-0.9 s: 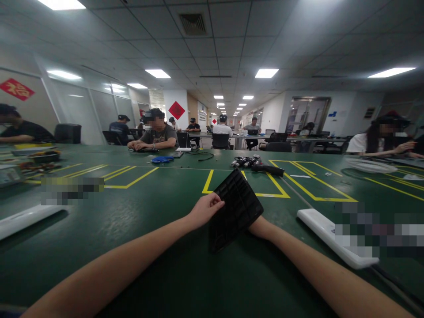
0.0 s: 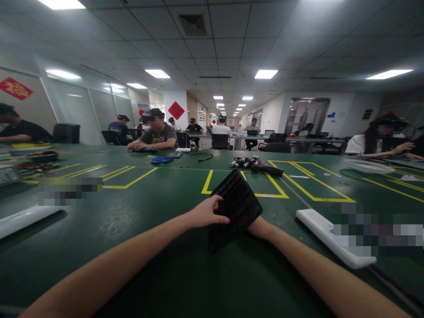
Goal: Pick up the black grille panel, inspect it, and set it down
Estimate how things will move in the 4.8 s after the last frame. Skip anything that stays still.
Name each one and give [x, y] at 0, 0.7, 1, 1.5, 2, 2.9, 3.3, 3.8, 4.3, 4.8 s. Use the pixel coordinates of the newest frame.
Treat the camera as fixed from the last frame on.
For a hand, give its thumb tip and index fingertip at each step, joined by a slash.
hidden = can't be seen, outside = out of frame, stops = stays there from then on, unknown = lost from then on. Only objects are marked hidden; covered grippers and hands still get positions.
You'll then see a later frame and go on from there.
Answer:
black grille panel: [234, 210] [167, 196] [144, 190] [144, 190] [144, 190] [144, 190] [169, 186] [201, 181] [234, 207] [235, 208]
small black glossy device: hidden [275, 196] [274, 197] [274, 197] [274, 197] [274, 197] [273, 197] [245, 198] hidden hidden
right hand: [231, 214]/[223, 202] [271, 197]/[275, 193] [263, 194]/[270, 186] [239, 210]/[240, 202] [266, 198]/[270, 192] [269, 200]/[273, 196] [268, 200]/[271, 196] [243, 204]/[241, 192] [234, 211]/[228, 200] [232, 211]/[226, 195]

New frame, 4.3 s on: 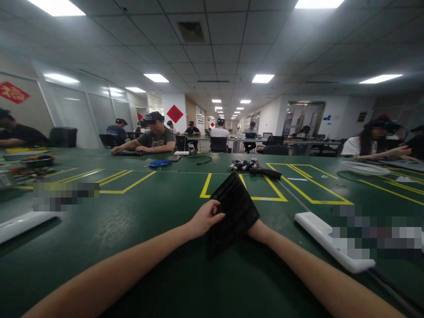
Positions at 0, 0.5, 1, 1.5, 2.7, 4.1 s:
black grille panel: [231, 213] [232, 214] [233, 214] [232, 215] [231, 216] [144, 195]
left hand: [223, 213]/[220, 207] [202, 204]/[200, 198] [217, 207]/[214, 210] [214, 216]/[219, 217] [216, 212]/[217, 213] [152, 192]/[144, 197]
right hand: [231, 217]/[225, 206] [229, 217]/[224, 201] [230, 217]/[222, 204] [228, 217]/[221, 204] [227, 219]/[220, 205] [267, 203]/[270, 198]

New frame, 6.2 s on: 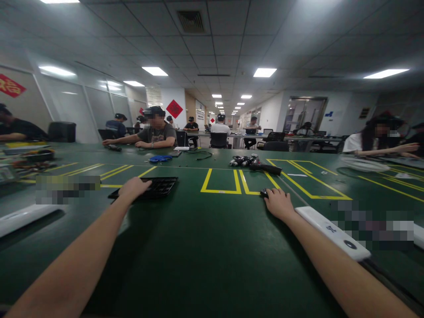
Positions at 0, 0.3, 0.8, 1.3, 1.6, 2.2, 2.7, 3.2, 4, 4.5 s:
black grille panel: [147, 188] [146, 187] [229, 193] [235, 207] [237, 207] [235, 208] [236, 206] [234, 207] [235, 207] [224, 191]
small black glossy device: [270, 195] [270, 194] [246, 201] hidden hidden hidden hidden hidden hidden [242, 199]
left hand: [153, 181]/[148, 185] [154, 188]/[144, 192] [219, 196]/[217, 194] [222, 204]/[221, 201] [217, 195]/[214, 200] [224, 200]/[219, 204] [225, 199]/[220, 203] [223, 200]/[219, 204] [222, 203]/[219, 201] [211, 195]/[207, 193]
right hand: [266, 198]/[266, 193] [267, 196]/[270, 188] [238, 205]/[235, 193] [233, 210]/[225, 199] [234, 211]/[227, 202] [232, 210]/[224, 205] [231, 211]/[223, 204] [233, 211]/[224, 199] [231, 211]/[223, 200] [240, 203]/[234, 193]

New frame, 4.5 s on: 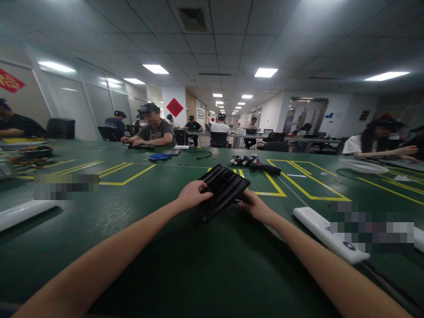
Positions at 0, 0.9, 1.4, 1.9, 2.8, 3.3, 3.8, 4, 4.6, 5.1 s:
black grille panel: [223, 190] [143, 186] [143, 186] [143, 186] [143, 186] [144, 184] [146, 184] [176, 175] [231, 203] [233, 205]
small black glossy device: [241, 199] [272, 194] [272, 194] [272, 194] [272, 194] [272, 194] [262, 195] [250, 195] hidden hidden
left hand: [210, 194]/[205, 191] [172, 181]/[173, 181] [199, 194]/[197, 191] [193, 189]/[193, 187] [157, 173]/[162, 176] [163, 182]/[149, 184] [154, 186]/[145, 186] [174, 180]/[166, 187] [227, 204]/[223, 197] [205, 198]/[207, 191]
right hand: [239, 203]/[233, 192] [256, 194]/[258, 188] [242, 202]/[242, 199] [269, 196]/[271, 192] [271, 196]/[272, 193] [269, 196]/[270, 193] [261, 199]/[260, 192] [249, 200]/[248, 190] [235, 210]/[230, 200] [230, 208]/[226, 195]

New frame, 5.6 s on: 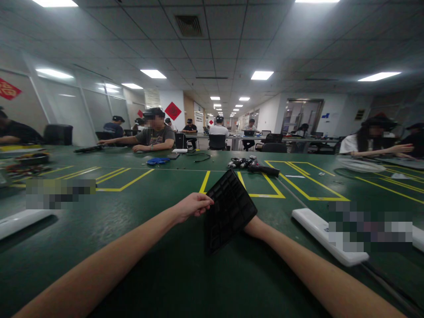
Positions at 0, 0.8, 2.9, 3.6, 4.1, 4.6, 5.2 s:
black grille panel: [229, 210] [227, 210] [226, 210] [159, 183] [143, 192] stops
left hand: [215, 203]/[213, 205] [217, 203]/[214, 206] [214, 205]/[212, 202] [169, 184]/[158, 189] [173, 184]/[174, 187] [198, 198]/[198, 198] [193, 198]/[189, 199]

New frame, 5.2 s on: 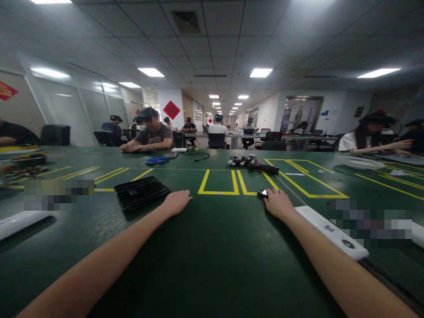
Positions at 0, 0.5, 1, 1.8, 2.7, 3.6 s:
black grille panel: [142, 193] [156, 189] [169, 185] [230, 209] [226, 213] [225, 213]
right hand: [264, 198]/[266, 194] [266, 198]/[268, 194] [259, 199]/[259, 191] [229, 211]/[220, 203] unknown

